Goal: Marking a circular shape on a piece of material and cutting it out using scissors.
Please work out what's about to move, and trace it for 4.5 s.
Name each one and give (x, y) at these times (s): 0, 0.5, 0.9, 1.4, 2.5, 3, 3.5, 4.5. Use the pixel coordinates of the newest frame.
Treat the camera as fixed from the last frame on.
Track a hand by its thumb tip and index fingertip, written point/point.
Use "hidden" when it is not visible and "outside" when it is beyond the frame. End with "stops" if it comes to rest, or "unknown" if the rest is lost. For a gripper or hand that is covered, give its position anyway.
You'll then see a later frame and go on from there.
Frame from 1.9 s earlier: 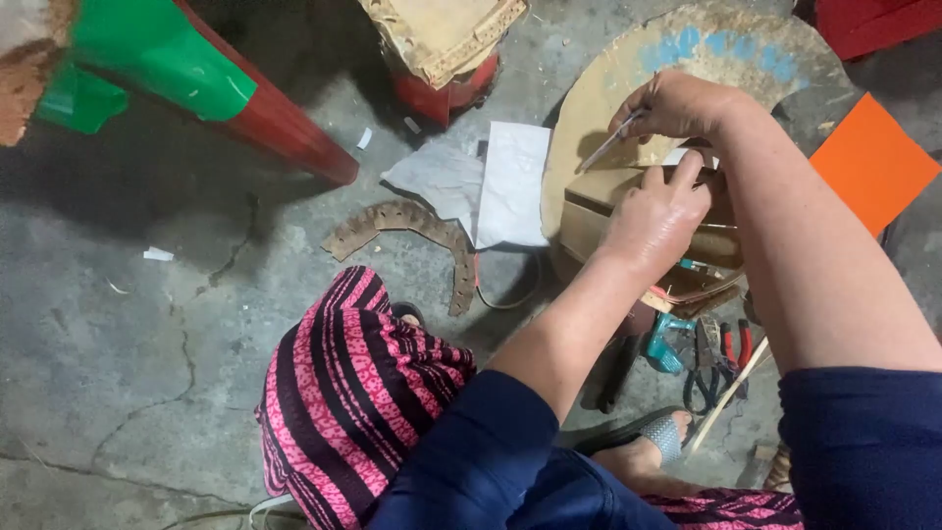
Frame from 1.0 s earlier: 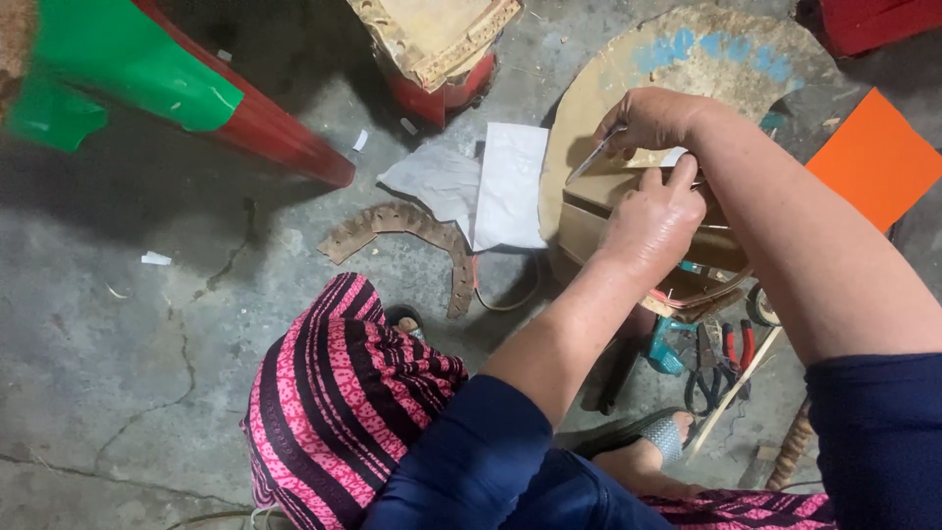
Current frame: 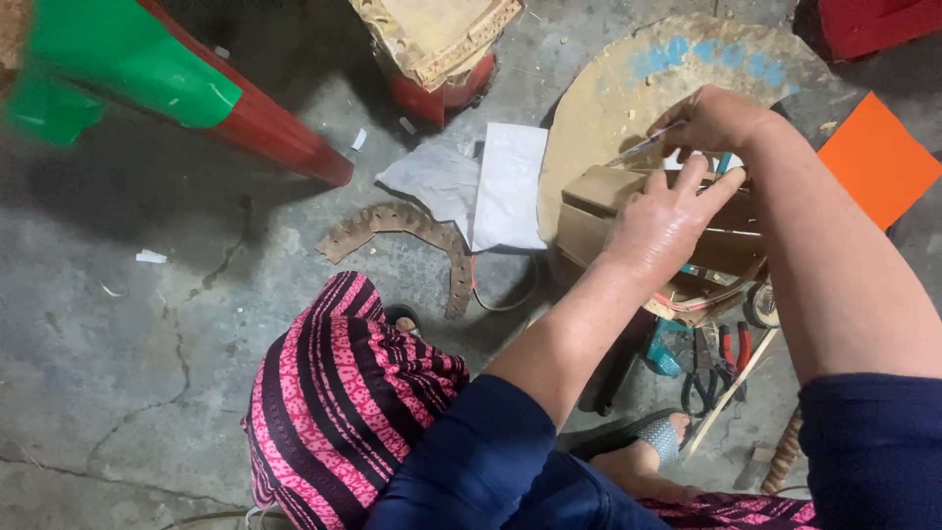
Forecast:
blue and white pen: (645, 143) (646, 137) (720, 117) (916, 64) hidden hidden (545, 196) hidden
tapered cardboard tube frame with bamboo ring: (670, 243) (666, 239) (675, 236) (677, 228) (676, 221) (680, 224) (676, 226) (689, 209)
left hand: (681, 205)/(736, 167) (677, 205)/(737, 163) (681, 210)/(739, 164) (693, 194)/(745, 152) (681, 178)/(730, 151) (680, 183)/(736, 151) (676, 186)/(731, 149) (666, 151)/(734, 124)
right hand: (669, 144)/(652, 139) (667, 134)/(660, 130) (721, 160)/(721, 151) outside (518, 195)/(517, 195) (521, 190)/(524, 204) (521, 224)/(519, 211) (572, 345)/(566, 318)

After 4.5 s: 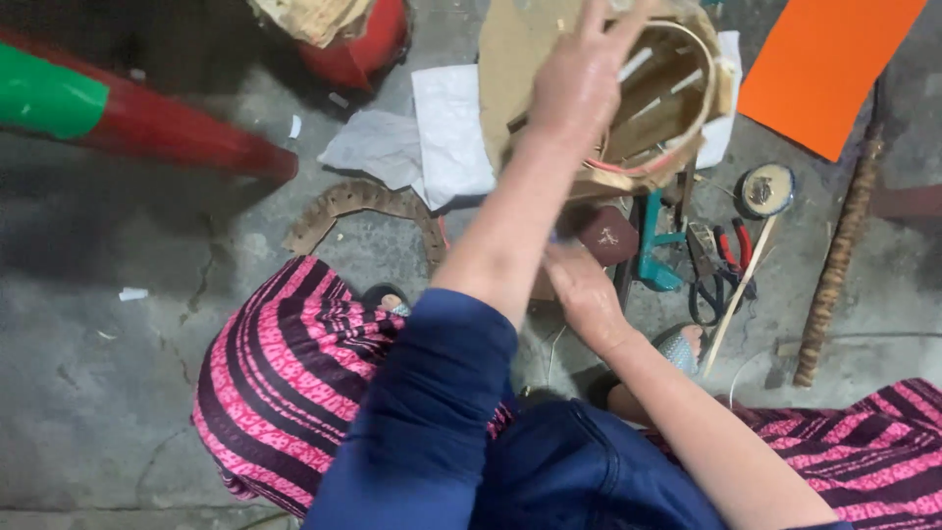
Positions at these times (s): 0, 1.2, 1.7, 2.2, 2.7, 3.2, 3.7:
blue and white pen: hidden (712, 279) (798, 345) (727, 314) (739, 272) (798, 254) (800, 207)
tapered cardboard tube frame with bamboo ring: (636, 100) (798, 160) outside outside outside outside outside
left hand: (596, 44)/outside (710, 56)/(757, 18) (910, 145)/outside unknown
right hand: (548, 273)/(538, 249) (739, 230)/(741, 208) (913, 267)/(822, 246) (833, 246)/(824, 232) (830, 239)/(818, 233) (895, 259)/(885, 241) (884, 181)/(868, 170)

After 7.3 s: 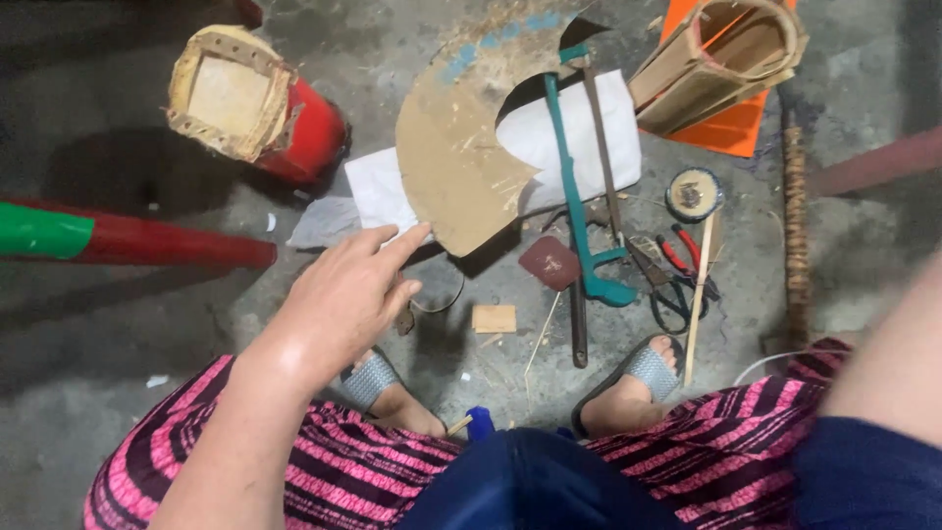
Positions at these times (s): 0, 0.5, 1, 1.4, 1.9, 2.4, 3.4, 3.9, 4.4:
large curved tan cardboard sheet: (464, 85) (464, 85) (448, 102) (401, 114) (266, 116) (291, 69) (306, 8) outside outside
large scissors with blue-wrapped handle: (659, 283) (659, 283) (659, 283) (659, 283) (659, 283) (659, 283) (662, 292) (662, 245) (540, 248)
left hand: (406, 286)/(418, 227) (443, 275)/(445, 221) (411, 223)/(372, 208) (389, 200)/(390, 167) (251, 180)/(221, 147) (318, 201)/(301, 146) (323, 216)/(301, 156) (345, 214)/(328, 166) (330, 230)/(321, 196)

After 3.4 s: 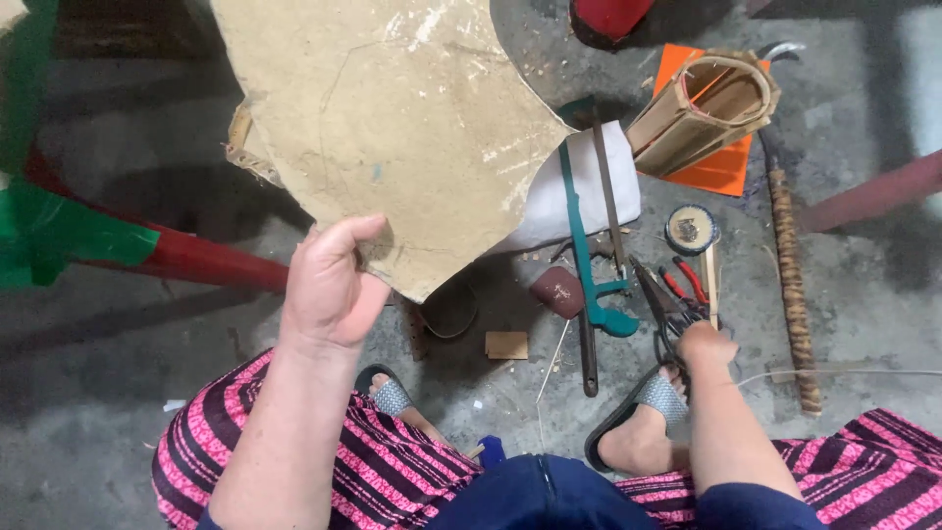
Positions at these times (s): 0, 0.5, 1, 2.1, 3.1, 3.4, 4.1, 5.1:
large curved tan cardboard sheet: (368, 74) (349, 50) (347, 46) (407, 61) (425, 74) (438, 73) (443, 76) (469, 76)
large scissors with blue-wrapped handle: (662, 312) (628, 255) (552, 234) (533, 243) (540, 245) (551, 242) (554, 250) (574, 246)
left hand: (370, 234)/(353, 187) (385, 235)/(372, 196) (369, 251)/(362, 223) (403, 254)/(403, 225) (415, 255)/(407, 222) (434, 257)/(422, 223) stops
right hand: (698, 337)/(699, 343) (652, 282)/(672, 273) (538, 315)/(533, 293) (532, 331)/(512, 293) (528, 324)/(516, 294) (521, 323)/(520, 305) (531, 311)/(520, 315) (552, 296)/(531, 311)

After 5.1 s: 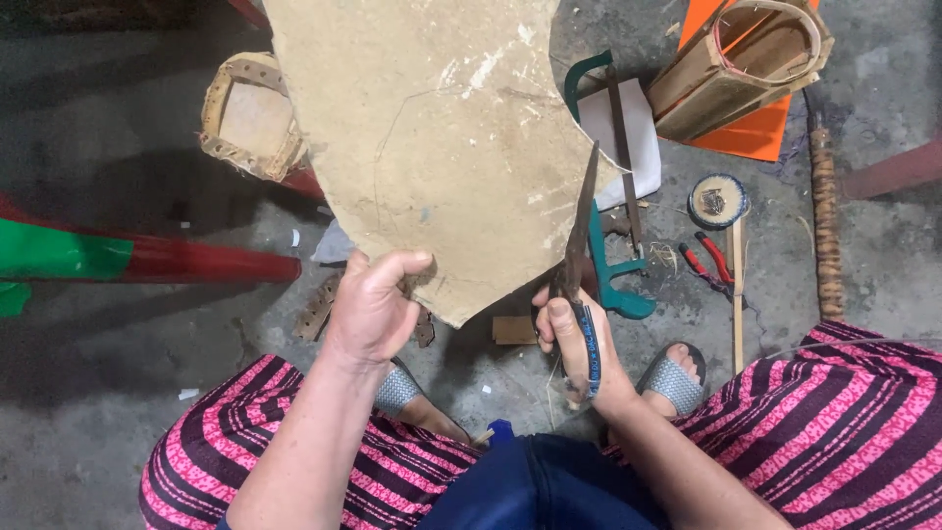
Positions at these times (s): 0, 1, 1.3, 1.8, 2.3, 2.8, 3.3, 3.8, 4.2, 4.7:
large curved tan cardboard sheet: (419, 66) (424, 68) (429, 68) (424, 77) (376, 88) (384, 92) (382, 95) (380, 101) (392, 103) (390, 101)
large scissors with blue-wrapped handle: (573, 268) (575, 263) (578, 260) (586, 265) (555, 270) (559, 267) (559, 267) (552, 269) (555, 274) (562, 264)
left hand: (428, 257)/(408, 224) (422, 266)/(409, 218) (426, 262)/(412, 215) (388, 243)/(371, 172) (339, 213)/(314, 169) (346, 214)/(322, 167) (343, 213)/(321, 167) (341, 208)/(323, 161) stops
right hand: (556, 293)/(534, 306) (566, 284)/(537, 318) (566, 289)/(537, 306) (560, 289)/(556, 320) (559, 298)/(535, 299) (551, 298)/(538, 294) (548, 292)/(549, 309) (549, 302)/(543, 314) (561, 304)/(537, 301) (559, 303)/(555, 314)

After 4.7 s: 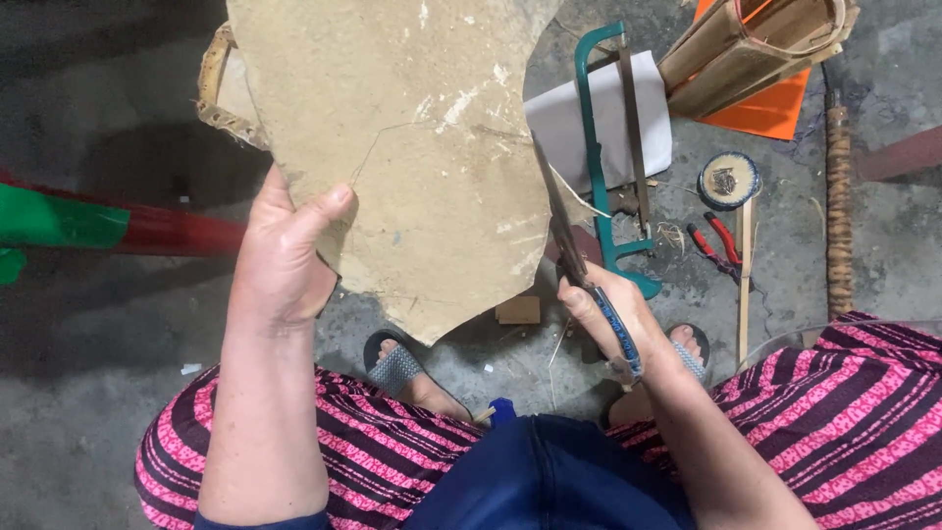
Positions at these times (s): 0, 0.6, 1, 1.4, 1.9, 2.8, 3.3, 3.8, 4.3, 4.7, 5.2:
large curved tan cardboard sheet: (387, 78) (426, 83) (421, 86) (424, 85) (465, 90) (471, 90) (600, 50) (607, 41) (636, 48) (639, 48) (628, 46)
large scissors with blue-wrapped handle: (567, 250) (567, 261) (573, 261) (571, 259) (575, 264) (572, 261) (619, 232) (592, 239) (599, 241) (600, 238) (599, 231)
left hand: (345, 193)/(321, 140) (357, 203)/(337, 149) (352, 204)/(331, 146) (353, 201)/(332, 143) (376, 206)/(362, 155) (353, 209)/(339, 149) (438, 274)/(444, 220) (481, 263)/(471, 238) (474, 254)/(470, 231) (468, 255)/(463, 229) (461, 251)/(452, 224)
right hand: (563, 291)/(559, 301) (567, 296)/(565, 301) (578, 299)/(569, 301) (569, 296)/(573, 318) (579, 296)/(557, 296) (568, 305)/(576, 311) (593, 263)/(588, 275) (567, 274)/(562, 282) (615, 268)/(556, 288) (601, 269)/(569, 287) (608, 265)/(568, 289)

